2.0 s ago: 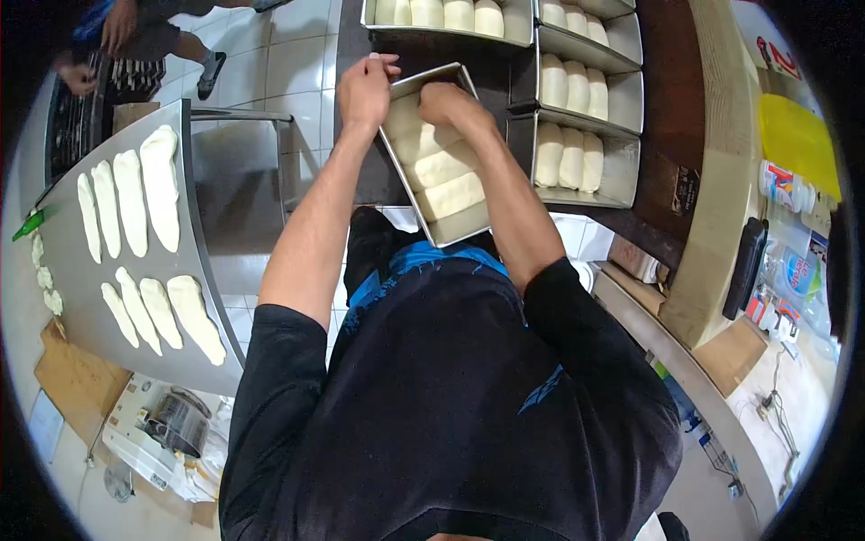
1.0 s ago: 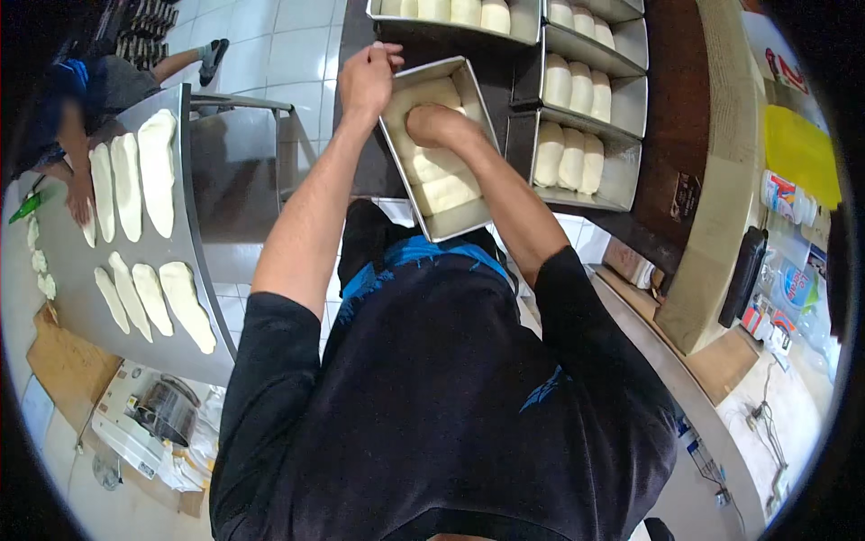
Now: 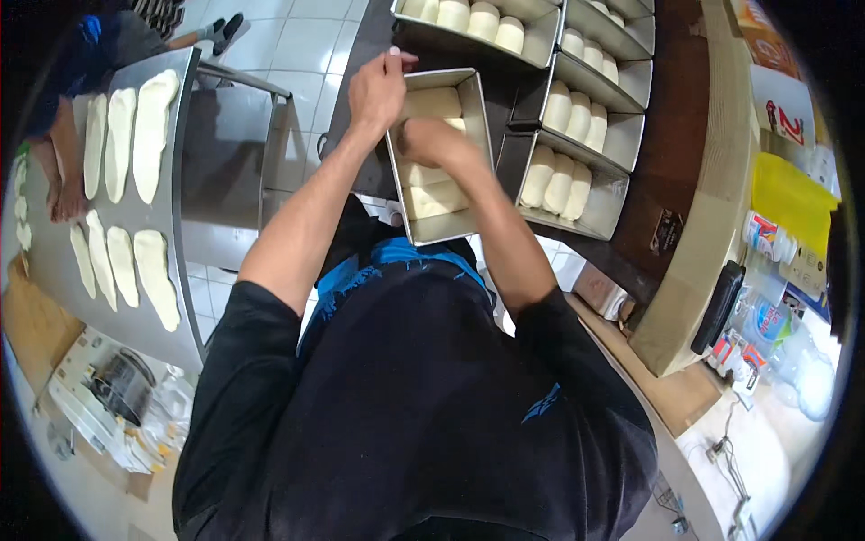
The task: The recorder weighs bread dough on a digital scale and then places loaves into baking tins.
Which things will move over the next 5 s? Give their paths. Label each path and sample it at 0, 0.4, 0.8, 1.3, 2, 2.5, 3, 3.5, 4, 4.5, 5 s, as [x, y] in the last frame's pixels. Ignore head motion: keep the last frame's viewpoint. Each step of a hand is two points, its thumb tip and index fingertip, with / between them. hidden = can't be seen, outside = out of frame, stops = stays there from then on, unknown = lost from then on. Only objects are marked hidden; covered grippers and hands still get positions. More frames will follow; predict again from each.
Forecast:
right hand: [416, 138]/[422, 141] [435, 146]/[441, 148] [453, 146]/[456, 150] [432, 140]/[437, 144] [426, 184]/[431, 186] [418, 177]/[421, 178] [411, 184]/[414, 185] [407, 172]/[411, 173] [421, 186]/[422, 190] [424, 182]/[426, 179] [436, 183]/[439, 182]

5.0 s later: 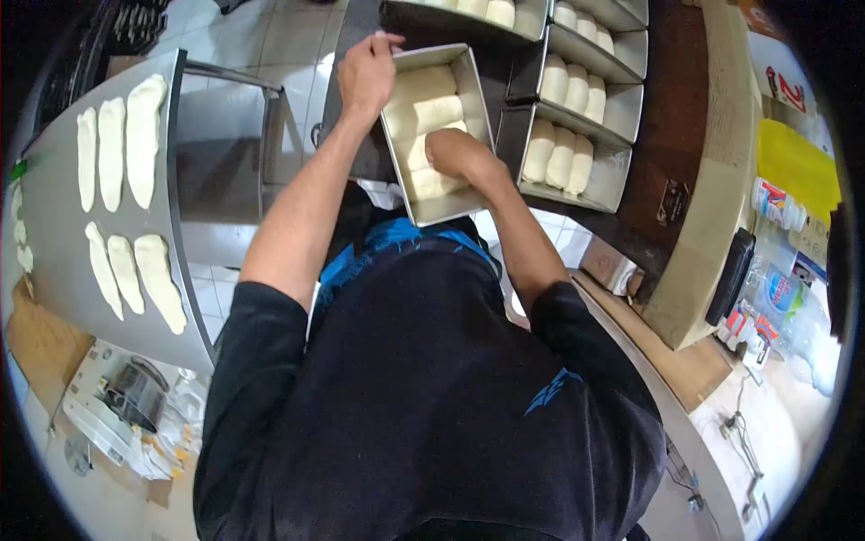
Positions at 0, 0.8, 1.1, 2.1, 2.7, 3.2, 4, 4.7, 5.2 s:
rectangular metal loaf tin with dough rolls: [435, 134] [438, 134] [437, 130] [436, 128] [437, 137] [438, 136] [436, 133] [422, 122] [421, 136]
left hand: [381, 38]/[401, 46] [379, 36]/[397, 43] [376, 39]/[394, 47] [379, 39]/[397, 47] [379, 39]/[397, 47] [379, 39]/[398, 48] [470, 86]/[481, 71] [379, 155]/[362, 152] [359, 45]/[373, 45]
right hand: [435, 164]/[438, 163] [431, 193]/[434, 193] [417, 190]/[423, 188] [422, 184]/[430, 184] [437, 187]/[445, 189] [440, 186]/[445, 187] [457, 182]/[454, 182] [466, 134]/[456, 127] [385, 111]/[387, 114]

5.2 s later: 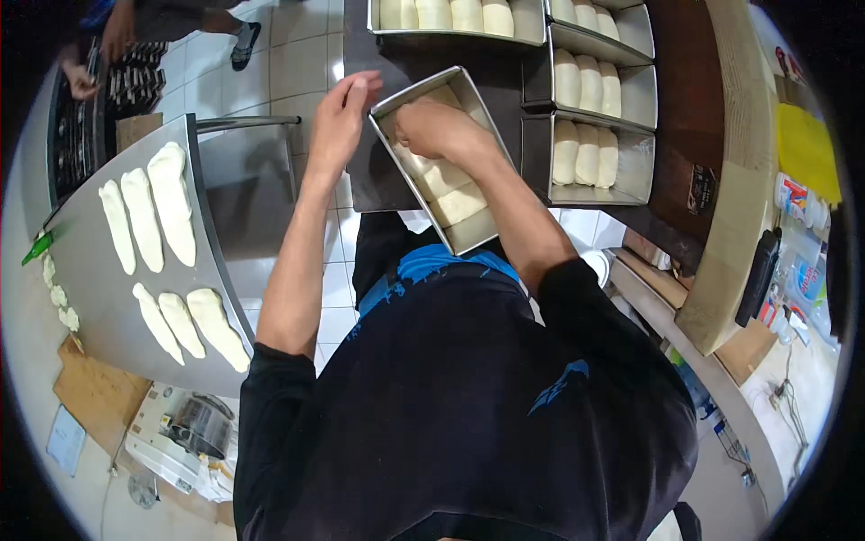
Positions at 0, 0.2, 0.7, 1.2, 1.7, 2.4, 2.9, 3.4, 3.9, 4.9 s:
left hand: [366, 82]/[379, 76] [403, 63]/[418, 67] [379, 56]/[396, 62] [372, 53]/[389, 57] [377, 57]/[393, 58] [370, 53]/[386, 56] [370, 50]/[385, 53] [369, 55]/[386, 58] [374, 52]/[388, 55] [379, 58]/[391, 60]
right hand: [407, 139]/[410, 140] [410, 135]/[413, 139] [412, 138]/[413, 141] [415, 124]/[415, 125] [436, 125]/[438, 125] [420, 162]/[425, 163] [410, 165]/[417, 170] [441, 144]/[445, 144] [449, 153]/[452, 154] [441, 158]/[443, 157]

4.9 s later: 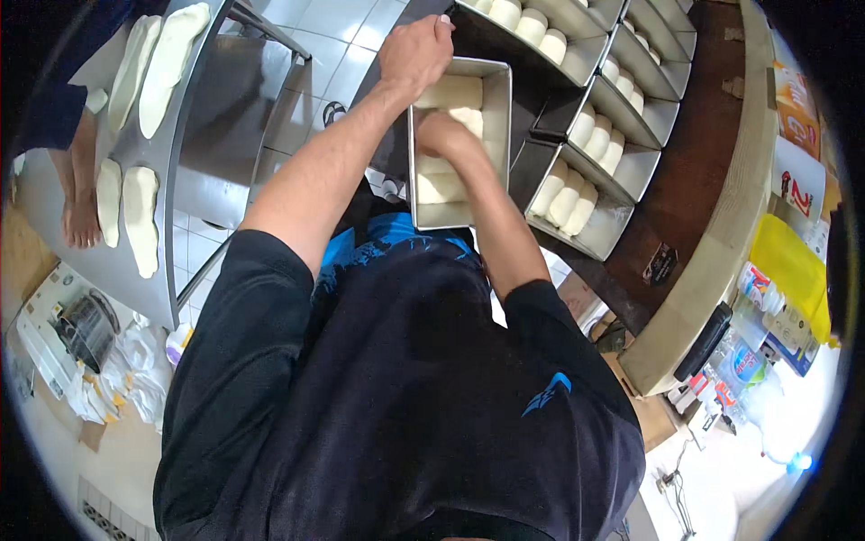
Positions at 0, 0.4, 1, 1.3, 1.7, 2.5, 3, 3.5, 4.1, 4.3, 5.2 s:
right hand: [436, 144]/[436, 145] [456, 141]/[458, 144] [461, 169]/[463, 171] [451, 177]/[451, 179] [422, 182]/[425, 183] [433, 171]/[437, 173] [443, 155]/[444, 153] [427, 151]/[430, 152] [410, 148]/[412, 147] [414, 139]/[414, 136] [444, 126]/[442, 129]

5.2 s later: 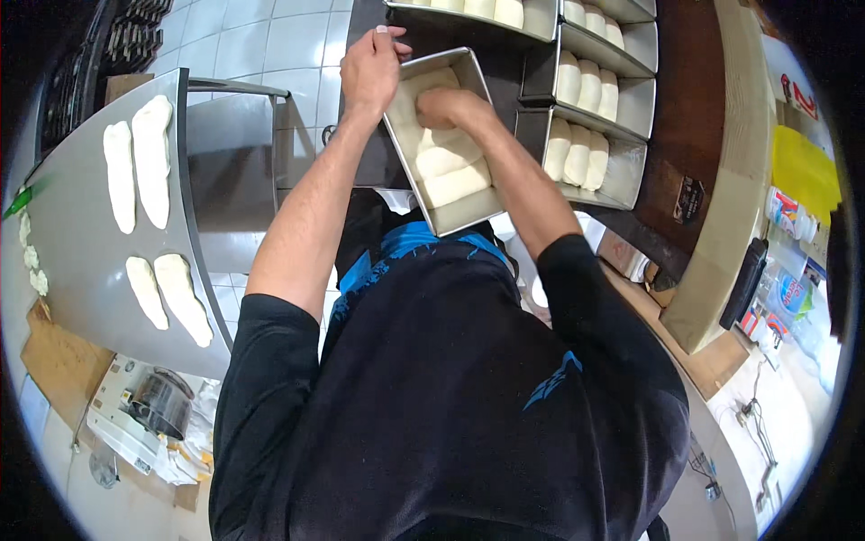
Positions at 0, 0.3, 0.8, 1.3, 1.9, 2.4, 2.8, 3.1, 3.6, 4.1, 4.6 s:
right hand: [432, 123]/[432, 126] [449, 128]/[444, 130] [443, 201]/[448, 201] [446, 192]/[452, 187] [470, 186]/[478, 183] [458, 190]/[461, 184] [441, 200]/[444, 197] [431, 197]/[435, 191] [446, 194]/[448, 188] [457, 171]/[459, 169] [428, 179]/[435, 176]

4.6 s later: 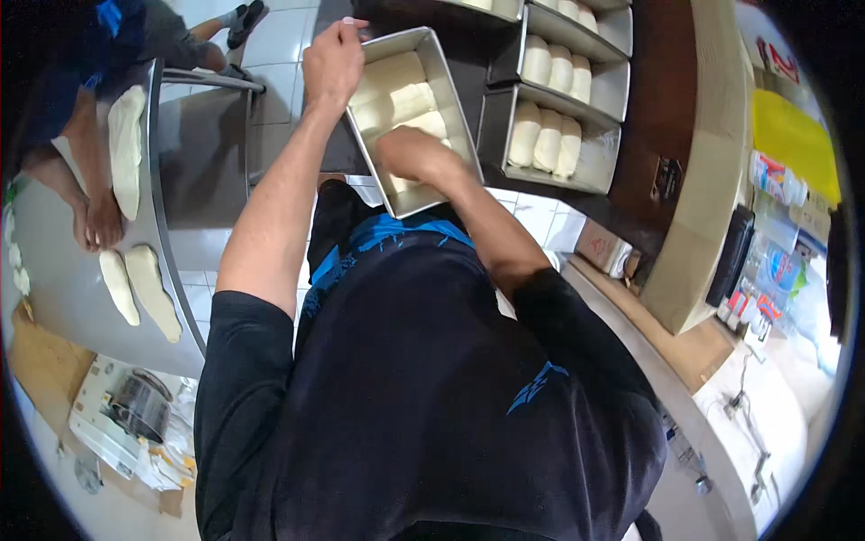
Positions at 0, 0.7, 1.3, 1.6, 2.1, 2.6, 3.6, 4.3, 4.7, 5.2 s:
rectangular metal loaf tin with dough rolls: [411, 122] [411, 123] [415, 122] [418, 124] [418, 123] [398, 109] [415, 117] stops
left hand: [348, 25]/[363, 28] [345, 26]/[360, 34] [352, 25]/[369, 30] [354, 24]/[369, 29] [380, 28]/[376, 36] [323, 156]/[323, 151] [340, 165]/[334, 143] [334, 159]/[326, 145] [335, 159]/[328, 142] [337, 162]/[332, 138]
right hand: [394, 163]/[402, 160] [387, 159]/[391, 161] [416, 152]/[420, 152] [419, 155]/[422, 155] [400, 154]/[404, 155] [404, 136]/[401, 136] [354, 145]/[361, 146] [409, 125]/[412, 126] [397, 137]/[402, 138] [387, 121]/[392, 122]

